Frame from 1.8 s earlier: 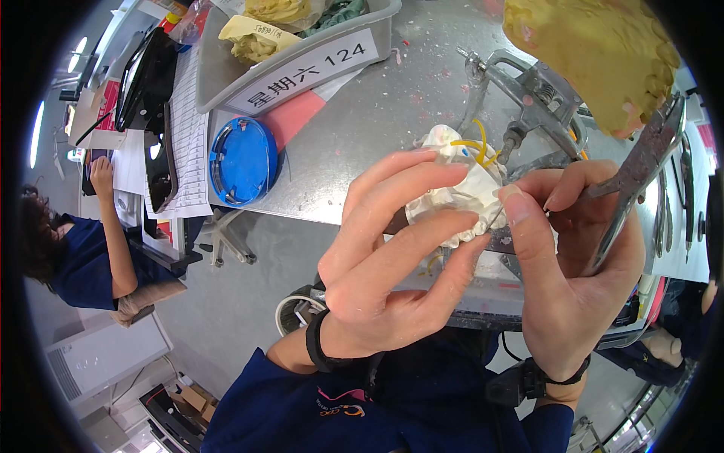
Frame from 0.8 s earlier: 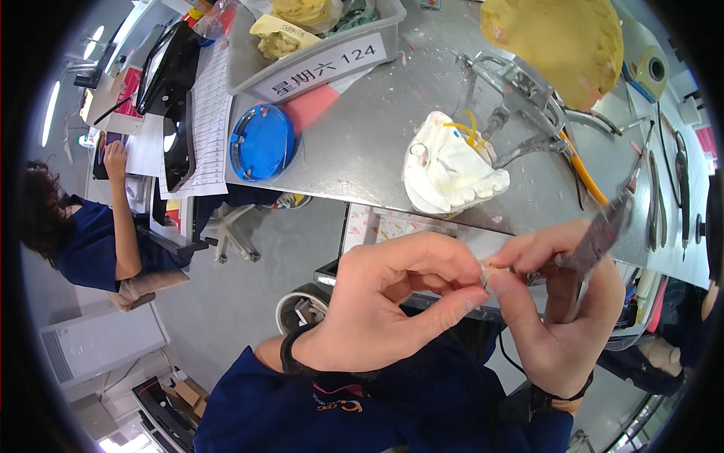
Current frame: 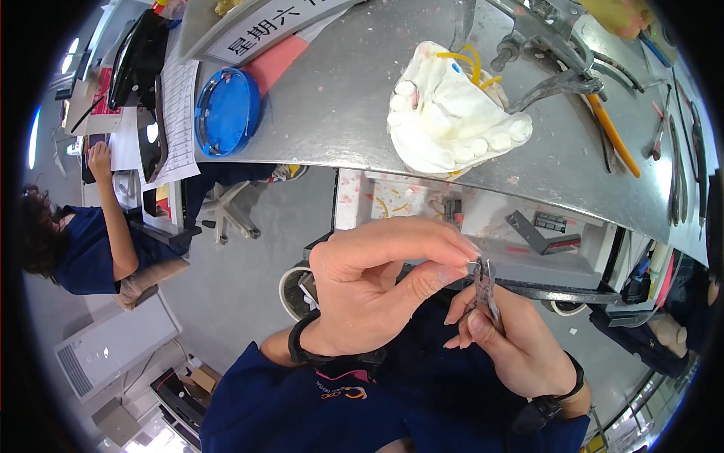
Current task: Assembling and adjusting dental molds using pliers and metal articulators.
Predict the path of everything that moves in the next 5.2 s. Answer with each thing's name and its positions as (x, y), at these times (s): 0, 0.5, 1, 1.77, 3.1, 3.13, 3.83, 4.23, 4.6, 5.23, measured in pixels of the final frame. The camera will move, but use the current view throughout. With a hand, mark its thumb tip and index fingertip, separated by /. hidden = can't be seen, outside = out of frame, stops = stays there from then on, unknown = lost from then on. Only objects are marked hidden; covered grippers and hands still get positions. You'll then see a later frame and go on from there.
steel pliers with long dark handles: (485, 297) (484, 296) (486, 294) (493, 288) (640, 132) (629, 121) (577, 79) (561, 71) (612, 119) (577, 182)
thin metal wire: (474, 262) (472, 265) (472, 261) (484, 248) hidden hidden (505, 143) (501, 140) (496, 147) (493, 152)
left hand: (461, 274)/(456, 259) (453, 269)/(458, 253) (454, 266)/(461, 248) (462, 246)/(456, 216) (451, 265)/(429, 248) (442, 263)/(422, 233) (458, 183)/(458, 139) (463, 182)/(462, 142) (464, 181)/(462, 143) (466, 193)/(463, 136)
right hand: (467, 315)/(461, 318) (472, 317)/(474, 319) (469, 309)/(477, 312) (464, 305)/(471, 322) (571, 155)/(580, 154) (568, 146)/(574, 143) (523, 112)/(533, 112) (532, 104)/(535, 94) (526, 122)/(540, 87) (515, 160)/(512, 125)

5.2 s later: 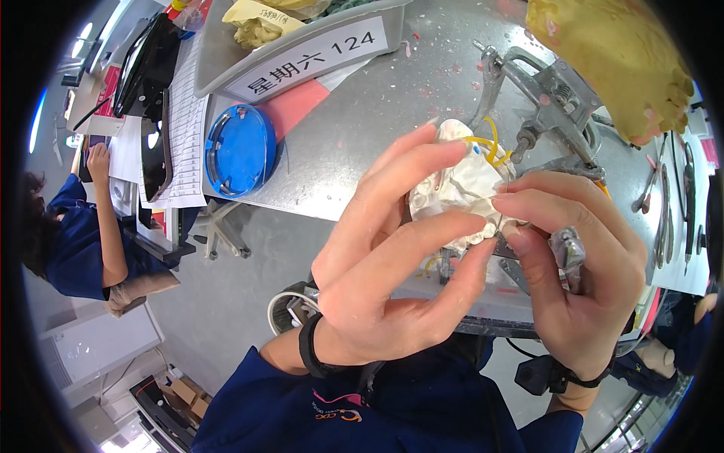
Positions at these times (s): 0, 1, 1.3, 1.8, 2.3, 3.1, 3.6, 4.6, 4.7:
steel pliers with long dark handles: (569, 258) (656, 221) (641, 274) (632, 213) stops
slim steel pliers with pink residue: (669, 223) (669, 223) (669, 223) (669, 223) (688, 294) (516, 336) stops
thin metal wire: (499, 224) (523, 247) (536, 316) (512, 314) (528, 308) (523, 310) (523, 309) (515, 318) (515, 319)
left hand: (470, 257)/(474, 210) (469, 304)/(465, 282) (505, 323)/(513, 313) (501, 316)/(504, 307) (499, 328)/(504, 313) (492, 338)/(496, 326) stops
right hand: (517, 231)/(519, 202) (547, 246)/(575, 211) (555, 310)/(581, 277) (663, 205)/(678, 200) (682, 285)/(675, 267) (495, 339)/(500, 317) (496, 339)/(500, 320) (485, 342)/(497, 328) (486, 342)/(497, 328)

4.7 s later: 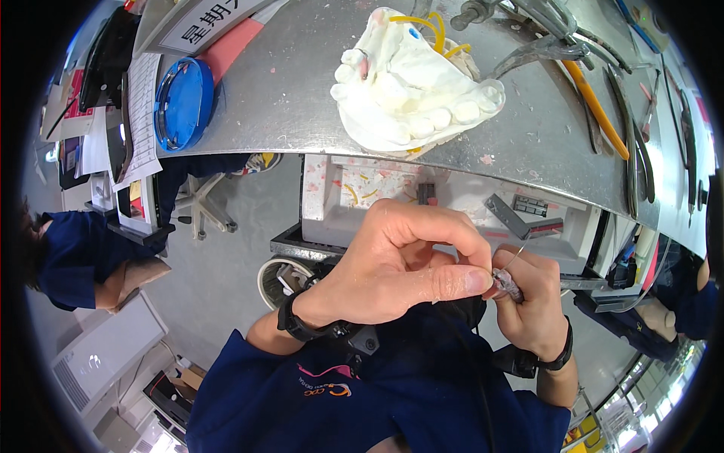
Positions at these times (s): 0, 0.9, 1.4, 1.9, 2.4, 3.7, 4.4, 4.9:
slim steel pliers with pink residue: (508, 285) (617, 249) (622, 36) outside (615, 47) (571, 165) (582, 151) (569, 156)
thin metal wire: (507, 263) (483, 273) (492, 131) (475, 122) (471, 121) (460, 131) (457, 125) (462, 125)
left hand: (478, 289)/(482, 273) (464, 295)/(451, 273) (403, 202)/(370, 132) (427, 169)/(431, 118) (442, 173)/(440, 130) (450, 177)/(428, 129) (433, 171)/(427, 126) (435, 175)/(429, 126)
right hand: (477, 293)/(487, 276) (536, 247)/(536, 254) (520, 105)/(521, 112) (499, 83)/(509, 87) (518, 119)/(523, 82) (479, 149)/(461, 100) (478, 150)/(468, 104) (486, 146)/(475, 95)

